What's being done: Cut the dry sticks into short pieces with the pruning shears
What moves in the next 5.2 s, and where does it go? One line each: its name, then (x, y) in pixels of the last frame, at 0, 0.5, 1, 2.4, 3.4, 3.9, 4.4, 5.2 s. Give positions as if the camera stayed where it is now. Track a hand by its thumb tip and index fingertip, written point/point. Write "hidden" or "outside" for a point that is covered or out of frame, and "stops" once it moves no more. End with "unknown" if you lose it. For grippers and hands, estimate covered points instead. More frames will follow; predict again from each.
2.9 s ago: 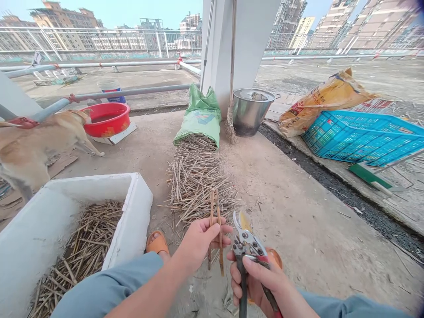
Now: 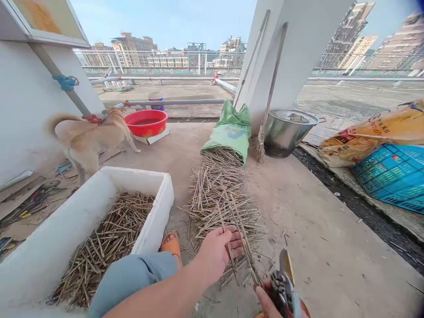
red and black pruning shears: hidden hidden (277, 291) (275, 301) (276, 299) (250, 266) (238, 251) (253, 253)
short reddish-brown stick: (227, 240) (225, 232) (223, 229) (227, 236) (202, 205) (199, 214) (203, 214) (203, 213)
pair of long thin dry sticks: (242, 238) (239, 238) (235, 237) (240, 242) (238, 252) hidden hidden hidden
left hand: (232, 232)/(233, 229) (231, 222)/(230, 222) (232, 220)/(233, 220) (237, 228)/(237, 227) (213, 212)/(214, 213) (203, 208)/(205, 205) (207, 209)/(209, 208) (208, 210)/(209, 206)

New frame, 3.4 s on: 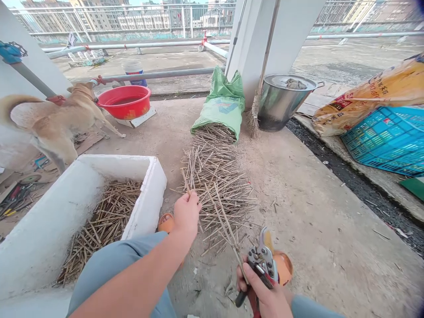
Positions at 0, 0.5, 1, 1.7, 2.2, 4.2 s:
red and black pruning shears: (262, 265) (240, 237) (230, 224) (244, 224) (254, 224) (268, 239)
short reddish-brown stick: (187, 187) (184, 196) (189, 196) (188, 195) (192, 198) (229, 204)
gray-brown dry stick: hidden hidden hidden hidden (225, 221) (235, 197)
left hand: (199, 192)/(201, 194) (188, 190)/(191, 187) (193, 191)/(195, 189) (193, 191)/(195, 188) (198, 193)/(199, 191) (234, 218)/(238, 221)

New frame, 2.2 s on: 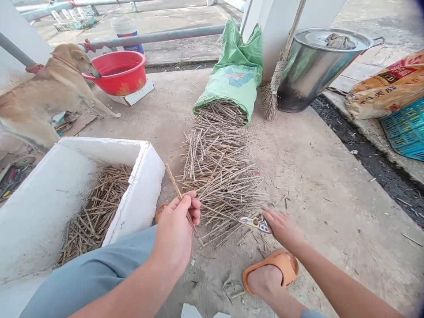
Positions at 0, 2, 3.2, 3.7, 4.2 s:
red and black pruning shears: (261, 223) (292, 276) (220, 262) (241, 257) (271, 291)
short reddish-brown stick: (184, 203) (236, 218) (185, 210) (192, 210) (212, 222)
gray-brown dry stick: (227, 216) (245, 208) (203, 220) (206, 223) (223, 236)
left hand: (192, 197)/(195, 193) (241, 240)/(247, 243) (192, 203)/(191, 201) (197, 201)/(197, 197) (232, 218)/(232, 216)
right hand: (272, 224)/(266, 218) (272, 278)/(280, 295) (205, 257)/(202, 265) (222, 252)/(223, 271) (258, 293)/(276, 313)

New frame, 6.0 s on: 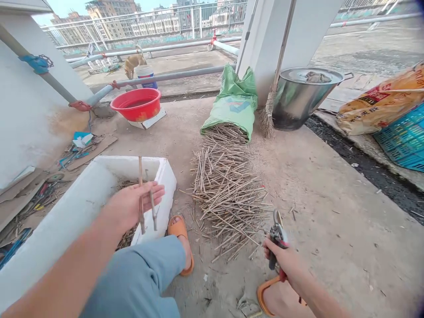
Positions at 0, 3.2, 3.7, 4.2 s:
short reddish-brown stick: (141, 194) (244, 240) (201, 210) (200, 210)
left hand: (155, 188)/(159, 186) (251, 234)/(259, 233) (209, 205)/(208, 201) (202, 202)/(203, 197)

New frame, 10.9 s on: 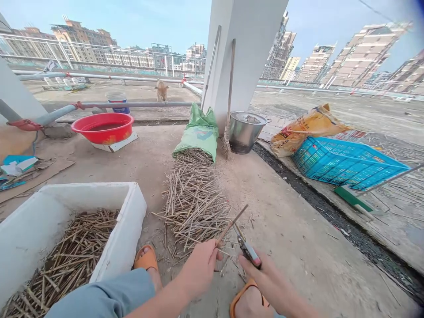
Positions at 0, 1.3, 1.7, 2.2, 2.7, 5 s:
red and black pruning shears: (248, 252) (206, 267) (212, 254) (237, 279) (237, 286) (219, 241)
short reddish-brown stick: (219, 242) (180, 232) (180, 229) (199, 243) (200, 248) (174, 235)
dark dry stick: (233, 223) (190, 235) (190, 232) (207, 248) (207, 253) hidden
left hand: (216, 248)/(223, 255) (182, 226)/(180, 225) (183, 225)/(181, 223) (211, 228)/(212, 229) (211, 231)/(214, 234) (177, 220)/(177, 218)
right hand: (240, 254)/(246, 267) (193, 259)/(195, 277) (200, 253)/(204, 275) (230, 288)/(236, 298) (231, 285)/(246, 299) (224, 244)/(221, 243)

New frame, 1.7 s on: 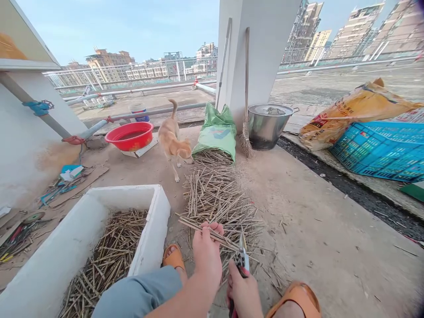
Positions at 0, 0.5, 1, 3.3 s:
red and black pruning shears: (241, 261) (275, 294) (276, 301) (246, 246)
short reddish-brown stick: (205, 232) (227, 248) (228, 253) (200, 238)
dark dry stick: (216, 236) (236, 254) (236, 260) hidden
left hand: (208, 227)/(206, 226) (239, 233)/(240, 234) (239, 236)/(242, 240) (201, 222)/(202, 220)
right hand: (228, 258)/(234, 282) (268, 302)/(277, 315) (268, 299)/outside (252, 250)/(248, 248)

